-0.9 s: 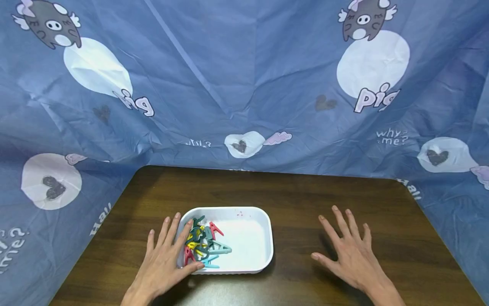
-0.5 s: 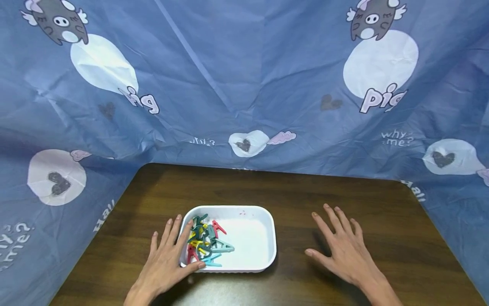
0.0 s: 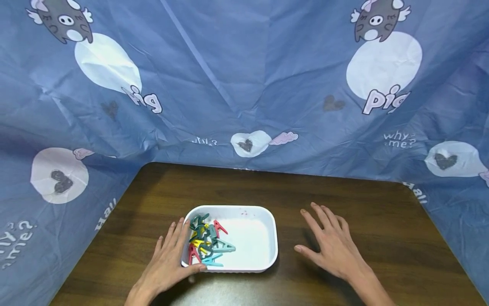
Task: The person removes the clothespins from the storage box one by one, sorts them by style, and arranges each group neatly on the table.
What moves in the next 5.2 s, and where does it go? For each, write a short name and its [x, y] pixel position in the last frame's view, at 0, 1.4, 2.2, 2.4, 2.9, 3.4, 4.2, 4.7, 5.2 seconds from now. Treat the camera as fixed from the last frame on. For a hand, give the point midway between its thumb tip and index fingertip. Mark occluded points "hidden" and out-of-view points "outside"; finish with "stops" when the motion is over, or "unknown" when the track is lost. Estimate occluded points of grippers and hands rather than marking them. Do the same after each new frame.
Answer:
right hand: [293, 224] [255, 221] [241, 223] [240, 222] [237, 222] [233, 220] [226, 220] [223, 220] [219, 223]

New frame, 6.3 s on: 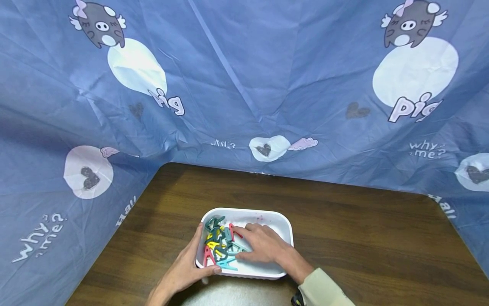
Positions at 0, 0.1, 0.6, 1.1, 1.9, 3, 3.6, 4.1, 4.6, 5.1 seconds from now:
mint green clothespin: [237, 250] [237, 250] [237, 250] [237, 250] [239, 249] [242, 249] [248, 247] [249, 247] [252, 244] [258, 237]
right hand: [232, 238] [233, 239] [233, 243] [234, 245] [234, 244] [239, 244] [244, 242] [246, 242] [248, 238] [252, 231]

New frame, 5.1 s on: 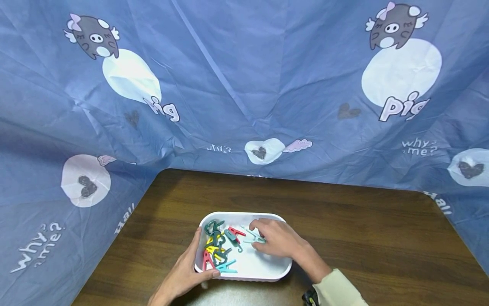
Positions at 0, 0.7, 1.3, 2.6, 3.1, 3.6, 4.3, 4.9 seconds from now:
mint green clothespin: [254, 239] [269, 221] [280, 212] [301, 216] [303, 217] [302, 219] stops
right hand: [249, 233] [262, 219] [274, 212] [294, 212] [297, 214] [297, 217] stops

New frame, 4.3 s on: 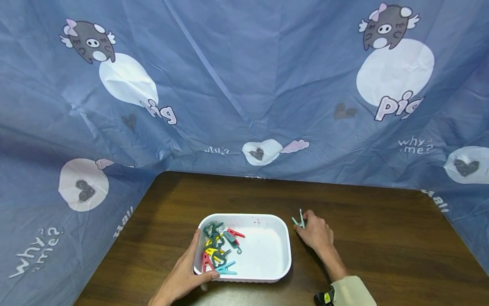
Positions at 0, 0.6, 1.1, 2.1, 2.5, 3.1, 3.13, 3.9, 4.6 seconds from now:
right hand: [295, 219] [295, 219] [294, 218] [297, 214] [294, 206] [281, 202] [280, 203] [257, 210] [243, 223]

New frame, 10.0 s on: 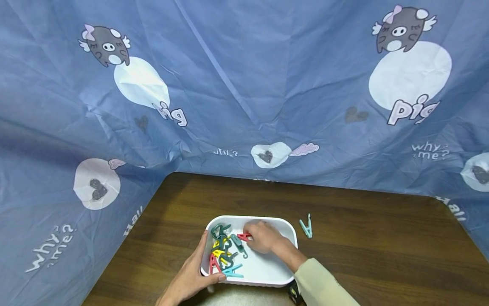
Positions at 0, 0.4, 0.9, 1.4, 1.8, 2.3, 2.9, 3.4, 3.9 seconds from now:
red clothespin: [244, 237] [244, 237] [244, 235] [246, 233] [249, 231] [255, 227] [274, 221] [289, 220] [306, 228]
right hand: [245, 235] [244, 235] [244, 234] [245, 232] [247, 230] [253, 225] [269, 221] [284, 219] [301, 226]

